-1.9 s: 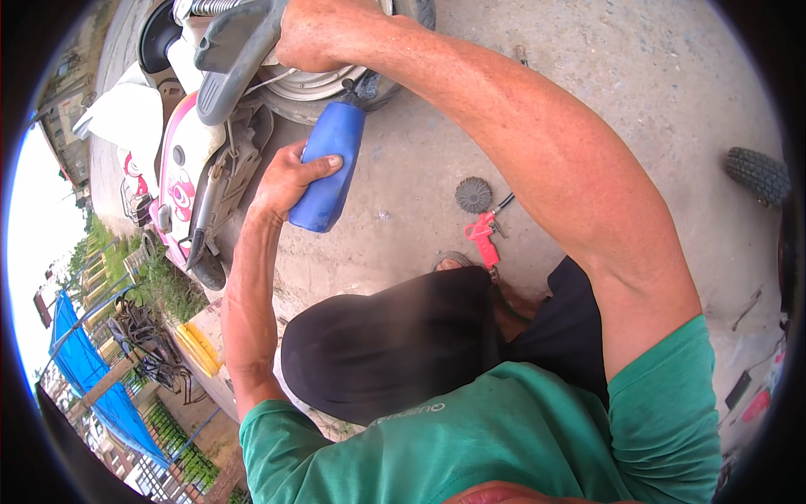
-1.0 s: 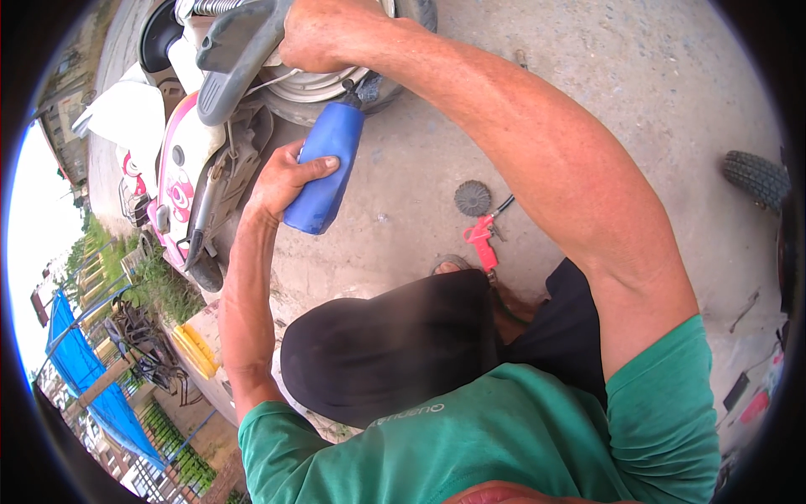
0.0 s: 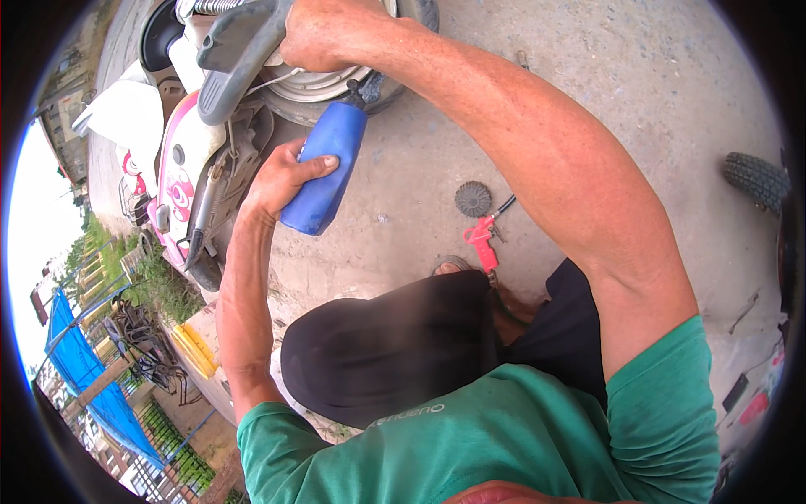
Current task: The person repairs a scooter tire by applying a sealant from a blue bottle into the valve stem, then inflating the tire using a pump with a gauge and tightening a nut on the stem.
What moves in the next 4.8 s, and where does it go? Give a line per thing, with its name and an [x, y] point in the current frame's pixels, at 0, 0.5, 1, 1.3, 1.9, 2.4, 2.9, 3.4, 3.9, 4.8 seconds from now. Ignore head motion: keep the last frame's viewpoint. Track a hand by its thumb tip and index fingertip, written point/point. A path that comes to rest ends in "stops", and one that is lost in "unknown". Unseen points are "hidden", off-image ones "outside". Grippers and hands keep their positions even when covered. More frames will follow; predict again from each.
blue sealant bottle: [325, 165] [322, 165] [323, 165] [321, 167] [311, 156] stops
left hand: [336, 160]/[332, 151] [334, 158]/[331, 150] [334, 160]/[330, 150] [333, 159]/[329, 148] [322, 143]/[321, 146] [321, 141]/[321, 143] [326, 141]/[323, 140] stops

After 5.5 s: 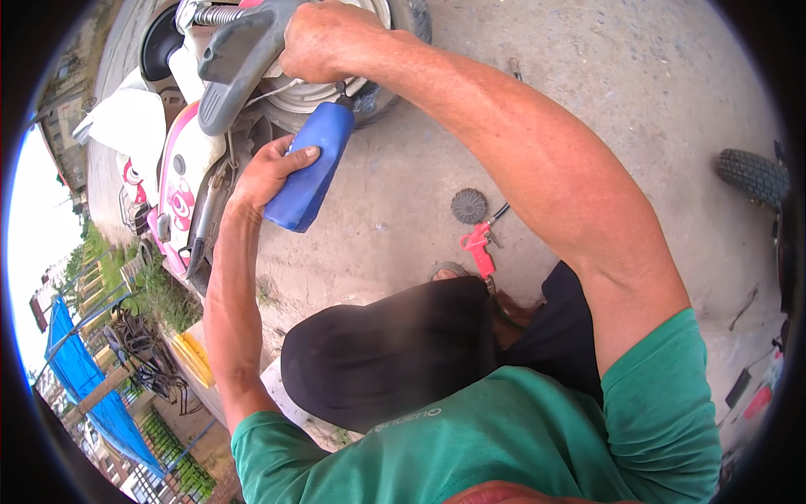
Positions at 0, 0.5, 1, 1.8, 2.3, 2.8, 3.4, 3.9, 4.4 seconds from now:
blue sealant bottle: [310, 165] [308, 166] [315, 168] [316, 167] [320, 168] [324, 169] [328, 175] [328, 196] [332, 234]
left hand: [320, 148]/[318, 148] [318, 148]/[316, 148] [327, 153]/[323, 149] [323, 151]/[324, 150] [326, 154]/[326, 152] [327, 156]/[328, 150] [333, 159]/[333, 152] [321, 201]/[322, 180] [304, 247]/[312, 200]
right hand: [302, 63]/[302, 56] [303, 62]/[300, 57] [302, 61]/[302, 55] [302, 62]/[301, 59] [303, 58]/[305, 57] [271, 55]/[303, 46] [273, 62]/[304, 50] [300, 55]/[314, 56] [303, 53]/[310, 54]

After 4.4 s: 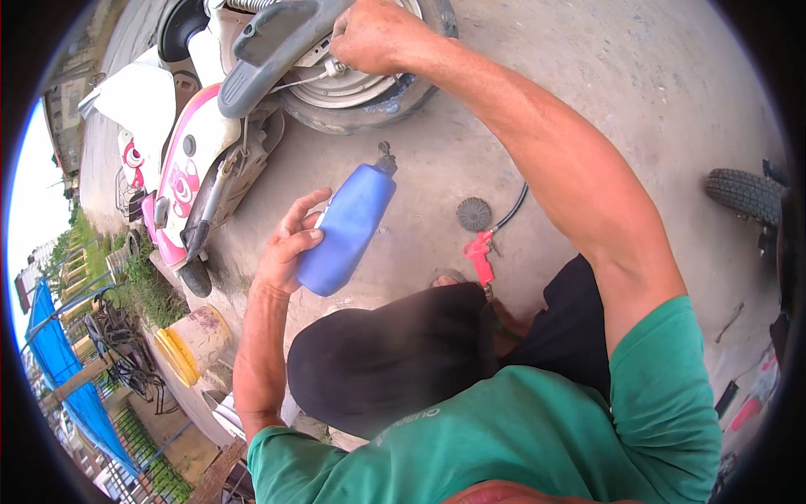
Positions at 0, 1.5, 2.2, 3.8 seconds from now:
blue sealant bottle: [346, 227] [327, 131] [330, 147] [319, 241]
left hand: [319, 236]/[328, 192] [333, 121]/[314, 114] [330, 135]/[309, 139] [318, 209]/[308, 202]
right hand: [343, 47]/[346, 50] [335, 54]/[338, 52] [343, 49]/[347, 52] [358, 38]/[362, 41]

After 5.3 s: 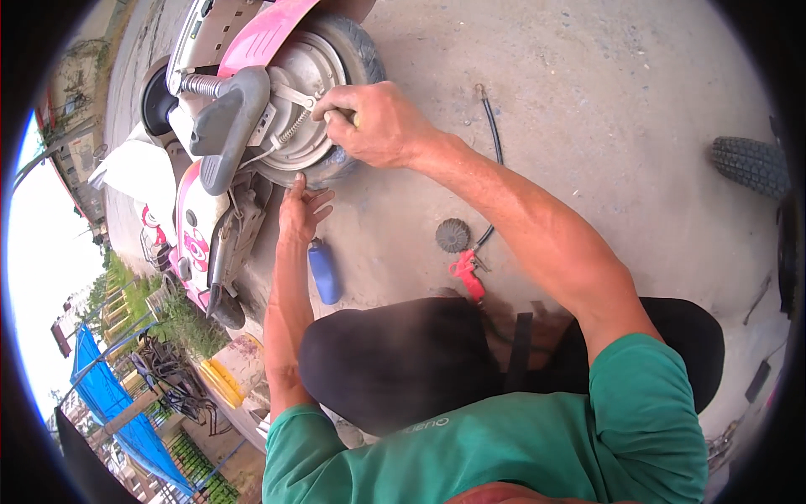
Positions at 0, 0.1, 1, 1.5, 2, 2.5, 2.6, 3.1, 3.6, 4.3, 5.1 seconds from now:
yellow and black screwdriver: [351, 118] [368, 110] [310, 208] [323, 171] [311, 179] [307, 174] [306, 175] [294, 197] [361, 161] [425, 253] [398, 297]
left hand: [298, 178]/[306, 184] [301, 175]/[307, 182] [305, 166]/[314, 171] [305, 167]/[312, 172] [306, 168]/[311, 172] [306, 167]/[313, 170] [306, 167]/[314, 170] [304, 168]/[310, 174] [304, 168]/[318, 167] [288, 196]/[297, 188] [384, 258]/[383, 254]
right hand: [329, 120]/[320, 117] [353, 108]/[348, 98] [397, 129]/[399, 122] [411, 102]/[404, 95] [410, 104]/[396, 96] [400, 100]/[391, 97] [405, 98]/[392, 95] [398, 122]/[384, 119] [459, 97]/[453, 87] [491, 204]/[494, 202] [456, 270]/[458, 264]

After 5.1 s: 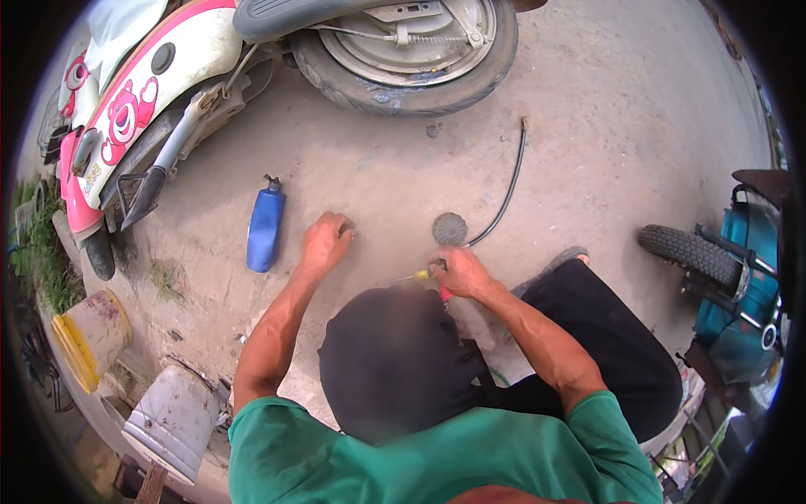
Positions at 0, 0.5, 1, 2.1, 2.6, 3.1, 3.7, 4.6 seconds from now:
red tire inflator with gauge and hose: [446, 257] [446, 257] [447, 261] [427, 270] [446, 265] [447, 236] [455, 229] [442, 227]
yellow and black screwdriver: [423, 275] [432, 283] [432, 283] [432, 283] [432, 283] [432, 283] [472, 209] [473, 204]
left hand: [348, 233]/[346, 229] [338, 246]/[338, 236] [351, 235]/[346, 228] [379, 144]/[336, 120] [397, 110]/[384, 95] [411, 90]/[391, 83] [413, 91]/[390, 85] [420, 93]/[399, 97]
right hand: [434, 267]/[431, 261] [462, 207]/[461, 203] [510, 169]/[522, 168] [418, 287]/[424, 283] [428, 280]/[431, 274] [422, 254]/[439, 231] [441, 228]/[454, 205] [456, 89]/[449, 65]

